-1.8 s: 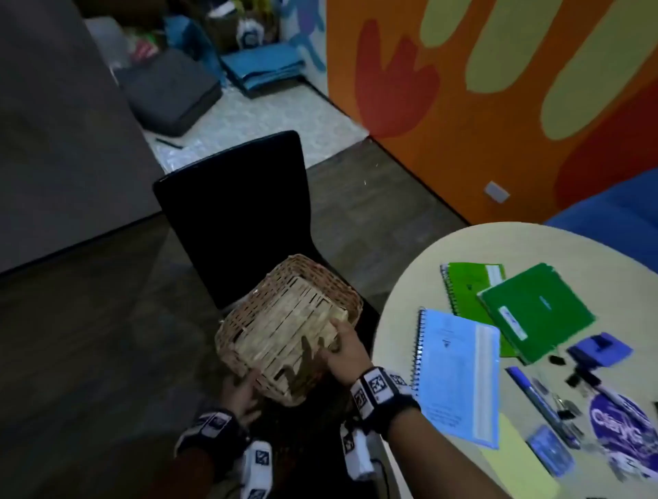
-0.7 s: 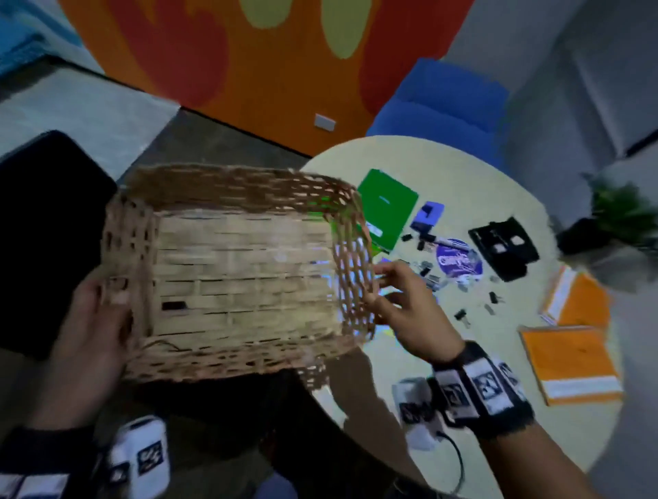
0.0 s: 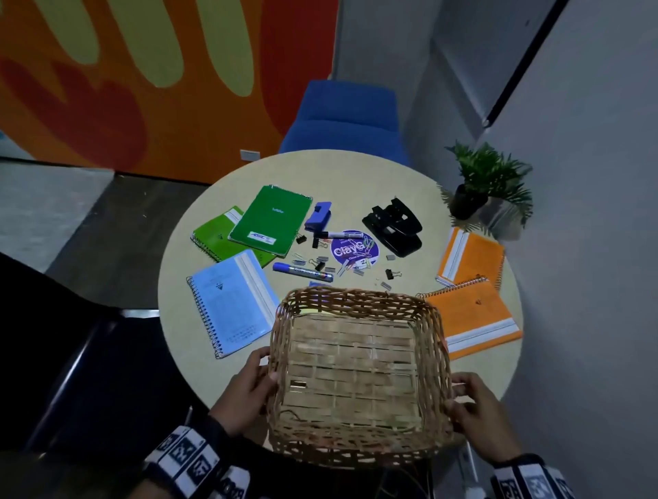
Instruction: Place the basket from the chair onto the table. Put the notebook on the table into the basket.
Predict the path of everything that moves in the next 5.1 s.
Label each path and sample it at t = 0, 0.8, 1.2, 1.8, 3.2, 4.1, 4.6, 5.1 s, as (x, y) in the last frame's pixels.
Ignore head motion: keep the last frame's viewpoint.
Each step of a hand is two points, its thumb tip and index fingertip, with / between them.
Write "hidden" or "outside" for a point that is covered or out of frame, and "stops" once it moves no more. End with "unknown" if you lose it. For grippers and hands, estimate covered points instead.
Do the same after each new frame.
light blue spiral notebook: (233, 301) (236, 300) (229, 302) (330, 352) (332, 367) stops
orange spiral notebook: (473, 317) (473, 317) (473, 317) (473, 317) (475, 326) (505, 320) (404, 364) (388, 367)
lime green spiral notebook: (223, 237) (223, 237) (223, 237) (223, 237) (223, 237) (230, 235) (249, 262) (277, 301)
left hand: (277, 373)/(281, 353) (211, 304)/(213, 311) (208, 295)/(211, 308) (289, 340)/(297, 294) (298, 287)/(295, 289) (240, 251)/(228, 247) unknown
right hand: (449, 402)/(448, 387) (283, 284)/(292, 266) (255, 290)/(264, 291) (363, 349)/(369, 345) (482, 360)/(481, 340) (545, 332)/(547, 330) (434, 363)/(424, 352) (379, 404)/(363, 368)

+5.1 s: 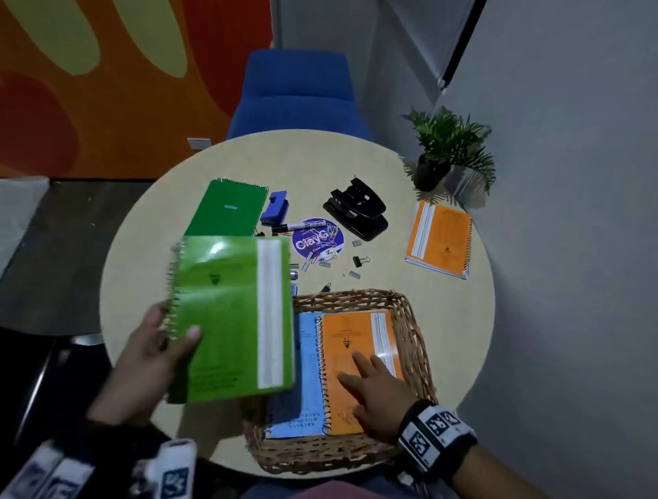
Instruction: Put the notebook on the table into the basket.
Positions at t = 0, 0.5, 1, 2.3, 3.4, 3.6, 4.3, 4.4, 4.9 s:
orange spiral notebook: (360, 370) (376, 380) (376, 380) (376, 380) hidden hidden hidden hidden hidden
lime green spiral notebook: (231, 317) (303, 373) (302, 407) (302, 407) (302, 407) (302, 407) (302, 407) hidden hidden
orange spiral notebook: (440, 239) (440, 239) (440, 239) (460, 236) (373, 393) stops
dark green notepad: (227, 211) (227, 211) (227, 211) (227, 211) (222, 217) (217, 211) (264, 322) (287, 377) (302, 408)
left hand: (194, 334)/(190, 311) (308, 407)/(281, 347) (307, 435)/(330, 383) (262, 322)/(251, 316) (226, 229)/(205, 232) (209, 227)/(193, 232) (220, 346)/(212, 304) (250, 394)/(244, 345) (225, 341)/(222, 332)
right hand: (357, 405)/(337, 369) (364, 393)/(357, 358) (366, 446)/(352, 390) (480, 260)/(481, 252) outside/(342, 422) (309, 460)/(327, 384) (346, 358)/(349, 345) (338, 352)/(335, 342) (351, 396)/(342, 361)

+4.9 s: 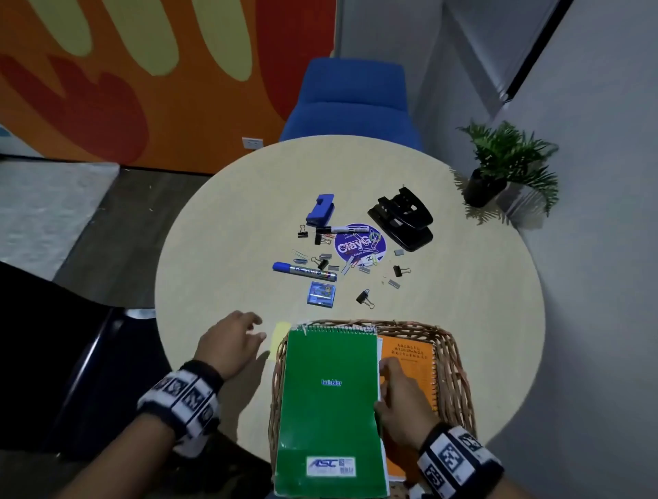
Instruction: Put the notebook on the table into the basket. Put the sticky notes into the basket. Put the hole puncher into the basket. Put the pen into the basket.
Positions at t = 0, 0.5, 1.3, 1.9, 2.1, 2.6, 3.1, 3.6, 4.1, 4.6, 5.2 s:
dark green notepad: (330, 409) (329, 410) (329, 389) stops
yellow sticky note pad: (280, 336) (278, 316) (276, 284) (412, 355) (399, 360) (408, 362) stops
small blue hole puncher: (321, 209) (321, 209) (321, 209) (321, 209) (321, 209) (325, 202) (352, 205) (413, 396) (414, 416) (424, 417) (424, 417)
blue-capped marker: (304, 272) (304, 272) (304, 272) (304, 272) (304, 272) (304, 272) (304, 272) (304, 272) (312, 272) (293, 268) (377, 376)
black-capped white marker: (342, 228) (342, 228) (342, 228) (342, 228) (342, 228) (342, 228) (342, 228) (342, 228) (342, 228) (336, 229) (371, 222)
left hand: (264, 332)/(261, 323) (283, 319)/(288, 320) (257, 285)/(251, 293) (363, 349)/(355, 341) (322, 280)/(312, 279) (336, 204)/(318, 209) (346, 217)/(336, 216) (409, 393)/(415, 363) (291, 270)/(294, 267) (271, 280)/(271, 276) (374, 410)/(363, 412)
right hand: (382, 405)/(375, 369) (381, 405)/(374, 361) (443, 381)/(462, 352) (437, 357)/(414, 337) (423, 354)/(399, 340) (485, 395)/(481, 378) (465, 399)/(464, 362) (415, 415)/(413, 398) (422, 432)/(414, 405) (360, 244)/(351, 228) (370, 242)/(374, 212)

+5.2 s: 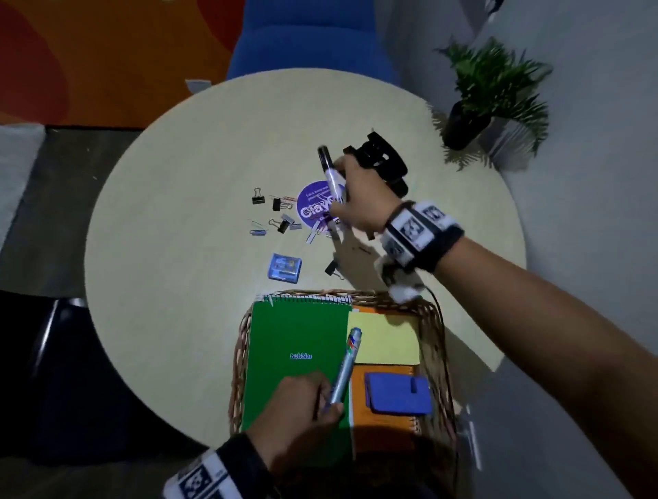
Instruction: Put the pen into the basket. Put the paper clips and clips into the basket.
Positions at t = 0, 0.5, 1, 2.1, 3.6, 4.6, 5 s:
blue-capped marker: (344, 370) (358, 388) (362, 375) stops
black-capped white marker: (333, 180) (368, 399) (330, 407) stops
small blue plastic box: (285, 269) (285, 269) (285, 269) (400, 366) (399, 359) stops
strip of staples: (258, 233) (258, 233) (258, 233) (258, 233) (250, 233) (296, 354) (296, 354)
left hand: (344, 404)/(332, 407) (354, 429)/(349, 410) (258, 258)/(261, 246) (395, 381)/(390, 339) (247, 234)/(248, 236) (257, 234)/(255, 233) (254, 233)/(257, 232)
right hand: (331, 208)/(334, 170) (363, 422)/(374, 342) (336, 278)/(330, 241) (396, 273)/(392, 246) (323, 296)/(316, 298) (374, 231)/(366, 218) (374, 239)/(371, 228)

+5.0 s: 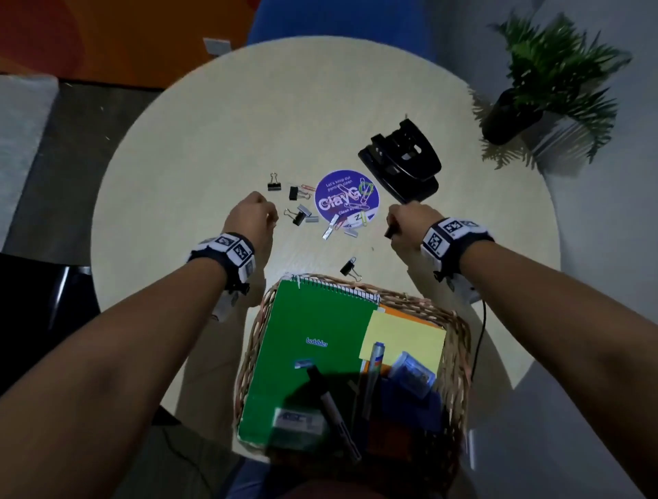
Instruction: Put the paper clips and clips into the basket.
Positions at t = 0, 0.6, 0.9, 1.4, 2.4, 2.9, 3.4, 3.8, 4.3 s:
black binder clip: (392, 230) (397, 209) (375, 266) (341, 364) (341, 364) hidden hidden hidden hidden
black binder clip: (349, 268) (349, 268) (349, 268) (349, 268) (363, 268) (372, 269) (363, 328) hidden hidden
black binder clip: (273, 184) (273, 184) (273, 184) (273, 184) (264, 197) hidden hidden hidden hidden
pale green paper clip: hidden (265, 246) (317, 343) hidden hidden hidden hidden hidden hidden
left hand: (269, 221)/(272, 219) (266, 246)/(267, 245) (313, 320)/(321, 317) (249, 211)/(248, 200) (270, 201)/(275, 195) (343, 354)/(350, 341) (242, 310)/(249, 303) (287, 220)/(288, 208) (298, 232)/(305, 217)
right hand: (397, 238)/(396, 225) (397, 218)/(392, 214) (381, 273)/(375, 264) (371, 253)/(363, 241) (335, 249)/(337, 248) (370, 257)/(362, 256) (367, 325)/(360, 316) (407, 267)/(388, 247) (424, 302)/(420, 303)

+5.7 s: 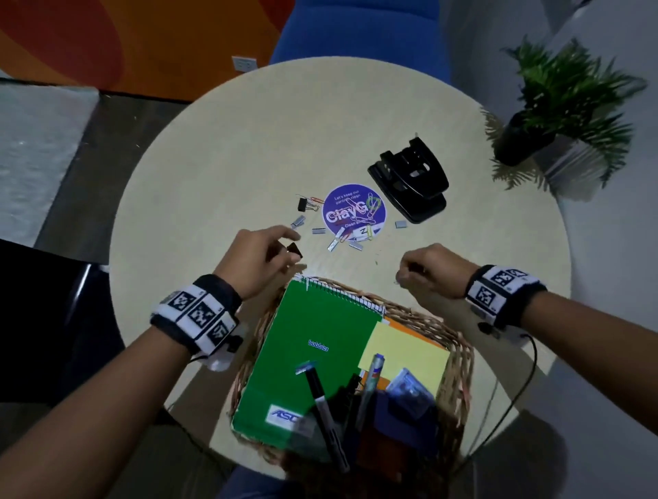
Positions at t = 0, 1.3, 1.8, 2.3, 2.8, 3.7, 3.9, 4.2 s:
strip of staples: (401, 224) (389, 223) (392, 233) (378, 285) (363, 315) (338, 365) stops
strip of staples: (298, 221) hidden hidden (288, 225) (283, 227) hidden hidden hidden
pink paper clip: hidden hidden hidden hidden hidden (388, 252) (398, 257) (397, 265)
left hand: (295, 254)/(299, 242) (297, 224)/(296, 215) (301, 214)/(294, 212) (284, 227)/(286, 227) (328, 355)/(330, 346) (298, 223)/(293, 219) (296, 227)/(292, 222) (282, 224)/(289, 230)
right hand: (412, 274)/(406, 278) (401, 235)/(395, 235) (398, 234)/(395, 231) (383, 284)/(370, 286) (379, 308)/(363, 299) (401, 255)/(394, 255) (407, 258)/(406, 259) (407, 263)/(395, 262)

